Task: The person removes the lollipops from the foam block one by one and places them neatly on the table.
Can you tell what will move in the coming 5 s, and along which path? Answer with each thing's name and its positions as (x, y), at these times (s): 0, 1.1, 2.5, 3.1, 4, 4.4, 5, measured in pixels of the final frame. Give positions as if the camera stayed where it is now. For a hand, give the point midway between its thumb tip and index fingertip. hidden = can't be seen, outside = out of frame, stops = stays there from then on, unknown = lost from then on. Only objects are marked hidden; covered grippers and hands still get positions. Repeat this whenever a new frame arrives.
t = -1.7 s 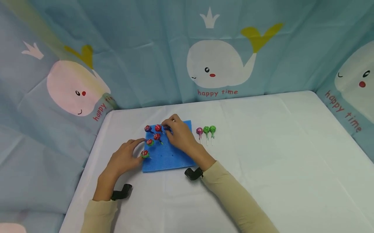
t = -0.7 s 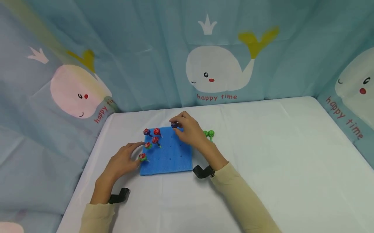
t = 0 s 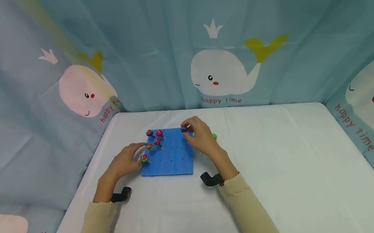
purple lollipop: (184, 129) (217, 136) stops
right hand: (179, 130) (212, 136) (214, 136) (214, 135) (178, 138) (160, 146) (143, 153)

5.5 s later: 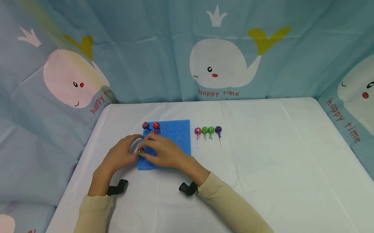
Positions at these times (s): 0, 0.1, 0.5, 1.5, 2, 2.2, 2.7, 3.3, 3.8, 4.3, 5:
green lollipop: (141, 151) (140, 152) (140, 152) (140, 148) (150, 147) (158, 145) (170, 139) (189, 132) (203, 131) (209, 130) (221, 125)
right hand: (136, 154) (136, 154) (135, 155) (133, 151) (143, 150) (152, 147) (165, 142) (184, 134) (198, 132) (205, 131) (216, 126)

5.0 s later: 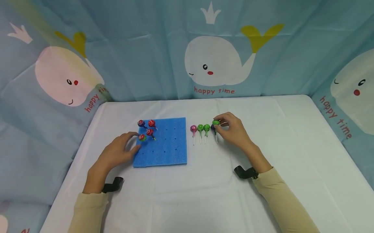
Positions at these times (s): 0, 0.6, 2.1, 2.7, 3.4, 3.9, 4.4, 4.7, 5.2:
right hand: (212, 124) (216, 125) (215, 124) (204, 124) (179, 129) (163, 133) (149, 133) (145, 134) (142, 135)

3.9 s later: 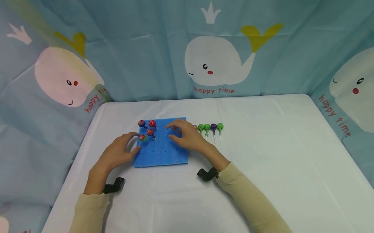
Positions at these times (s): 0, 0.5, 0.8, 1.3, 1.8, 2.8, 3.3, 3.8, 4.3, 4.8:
dark red lollipop with yellow stick: (151, 133) (151, 133) (151, 133) (150, 134) (150, 131) (164, 129) (176, 128) (190, 128) (205, 123) (213, 122)
right hand: (164, 133) (150, 133) (146, 134) (143, 135) (143, 133) (157, 130) (170, 129) (185, 129) (199, 125) (207, 123)

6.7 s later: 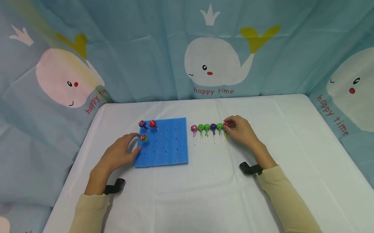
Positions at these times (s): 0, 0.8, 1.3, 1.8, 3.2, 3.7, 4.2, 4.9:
right hand: (221, 125) (222, 122) (220, 120) (204, 128) (155, 137) (146, 138) (139, 141) (134, 141)

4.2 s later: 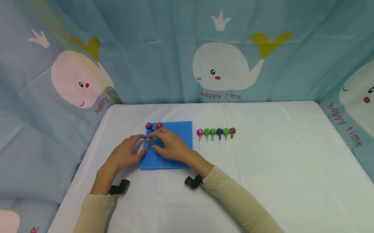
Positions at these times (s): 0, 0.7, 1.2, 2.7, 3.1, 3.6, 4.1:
green lollipop: (150, 140) (149, 140) (148, 139) (169, 131) (173, 134) (184, 133) (200, 130)
right hand: (145, 142) (141, 143) (140, 141) (162, 133) (167, 136) (179, 135) (196, 130)

